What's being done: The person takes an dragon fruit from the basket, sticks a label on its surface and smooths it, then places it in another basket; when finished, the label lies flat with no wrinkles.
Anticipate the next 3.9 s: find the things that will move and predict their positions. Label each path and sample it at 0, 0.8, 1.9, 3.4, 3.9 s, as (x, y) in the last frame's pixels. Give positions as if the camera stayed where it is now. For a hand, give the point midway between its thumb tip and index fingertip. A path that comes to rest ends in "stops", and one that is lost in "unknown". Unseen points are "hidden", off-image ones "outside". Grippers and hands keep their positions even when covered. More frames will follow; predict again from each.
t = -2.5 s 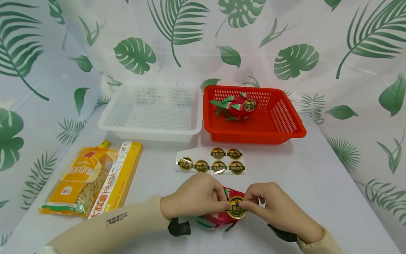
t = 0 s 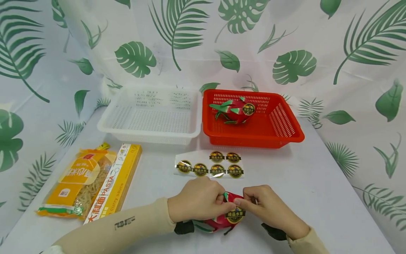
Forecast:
red dragon fruit with green tips: (222, 213) (223, 212) (222, 210) (221, 199) (229, 170)
round gold and black label: (235, 214) (235, 212) (234, 212) (230, 201) (238, 173)
left hand: (229, 206) (232, 214) (228, 210) (224, 197) (233, 169)
right hand: (249, 204) (251, 213) (253, 211) (271, 139) (273, 138)

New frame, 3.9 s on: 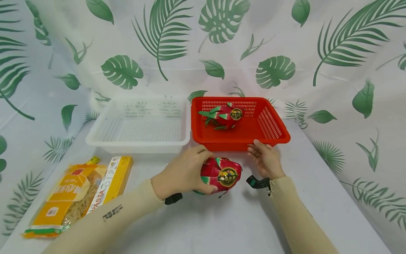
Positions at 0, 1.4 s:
red dragon fruit with green tips: (219, 175) (232, 123)
round gold and black label: (227, 177) (246, 123)
left hand: (223, 174) (243, 122)

